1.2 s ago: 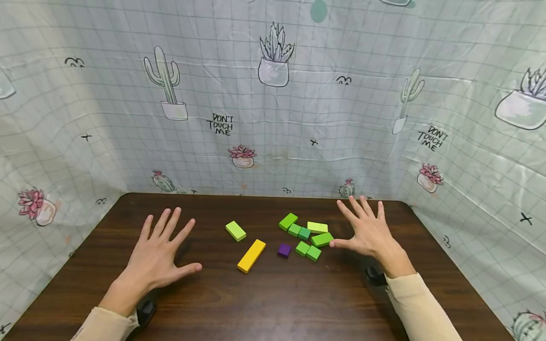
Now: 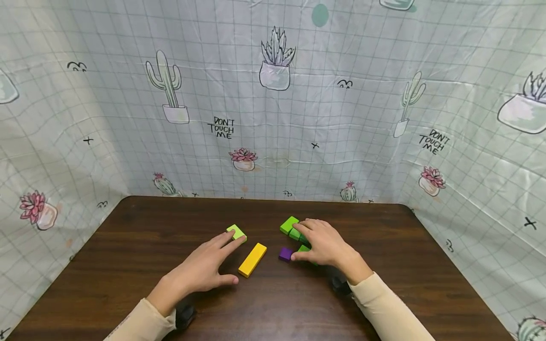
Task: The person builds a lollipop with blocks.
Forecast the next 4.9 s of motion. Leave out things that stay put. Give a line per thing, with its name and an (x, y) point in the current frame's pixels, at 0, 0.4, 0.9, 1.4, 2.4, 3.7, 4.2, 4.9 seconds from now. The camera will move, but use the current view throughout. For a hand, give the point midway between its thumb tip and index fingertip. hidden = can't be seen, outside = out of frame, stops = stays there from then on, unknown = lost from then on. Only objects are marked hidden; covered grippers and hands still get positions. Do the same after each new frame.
long yellow block: (253, 260) (253, 260) (253, 259) (255, 262) (266, 279) (269, 282) (269, 285) (269, 288)
small purple block: (285, 254) (285, 254) (284, 253) (283, 250) (269, 253) (268, 257) stops
left hand: (244, 257) (256, 259) (256, 264) (258, 268) (266, 290) (269, 294) stops
right hand: (294, 238) (285, 243) (284, 252) (284, 249) (271, 249) (268, 255) (269, 256) (269, 260)

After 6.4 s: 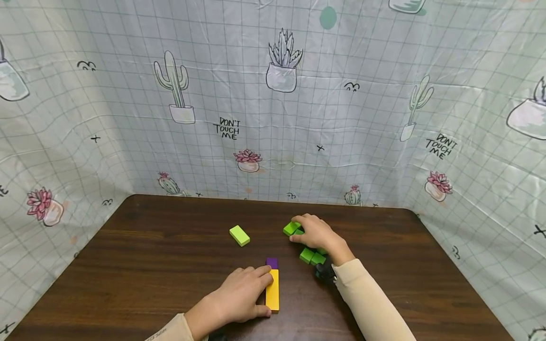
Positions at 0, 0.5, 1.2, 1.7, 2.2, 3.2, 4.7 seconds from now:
green rectangular block: (292, 227) (286, 233) (278, 241) (274, 249) (272, 253) (272, 253) (275, 258)
left hand: (274, 297) (275, 298) (275, 297) (275, 297) (275, 297) (275, 290) (281, 284)
right hand: (292, 228) (287, 234) (281, 239) (277, 248) (277, 253) (277, 253) (278, 257)

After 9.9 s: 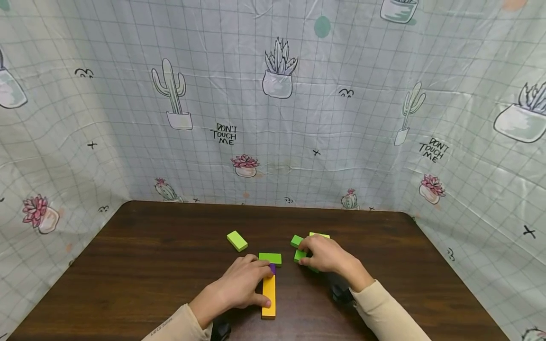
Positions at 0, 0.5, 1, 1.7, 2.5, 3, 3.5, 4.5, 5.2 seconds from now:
small green square block: (300, 256) (290, 251) (276, 245) (265, 247) stops
small green square block: (296, 241) (296, 241) (296, 241) (296, 241) (296, 241) (296, 241) (296, 241) (287, 241) (276, 247)
right hand: (300, 257) (291, 253) (277, 244) (266, 245) (266, 245) (265, 243) (285, 227) (288, 239) (279, 244)

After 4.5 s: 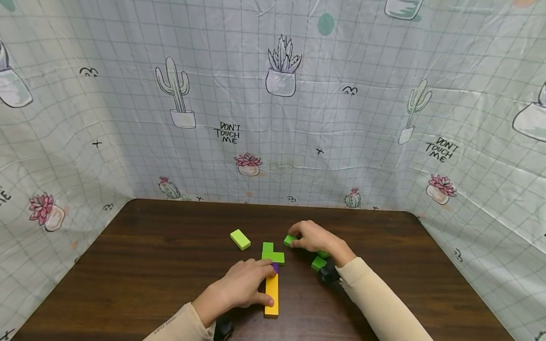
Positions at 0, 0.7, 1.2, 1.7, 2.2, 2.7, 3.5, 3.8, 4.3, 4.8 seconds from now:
small green square block: (290, 241) (279, 246) stops
pale lime rectangular block: (325, 237) (325, 237) (325, 237) (325, 237) (325, 237) (325, 237) (321, 237) (318, 236) (308, 233) (296, 233)
right hand: (291, 238) (282, 243) (280, 245) (280, 245) (282, 241) (307, 230) (322, 236) (320, 235) (309, 231) (298, 230)

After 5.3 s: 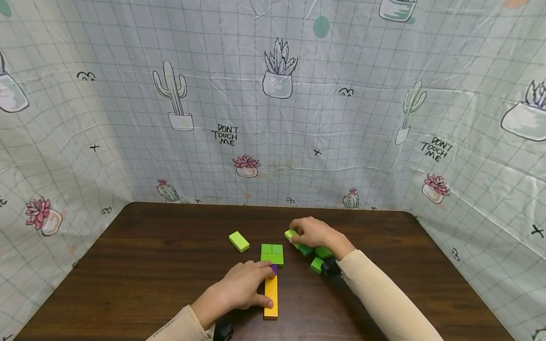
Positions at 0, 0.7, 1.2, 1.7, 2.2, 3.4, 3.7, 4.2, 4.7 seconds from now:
right hand: (292, 234) (292, 241) (292, 242) (289, 244) stops

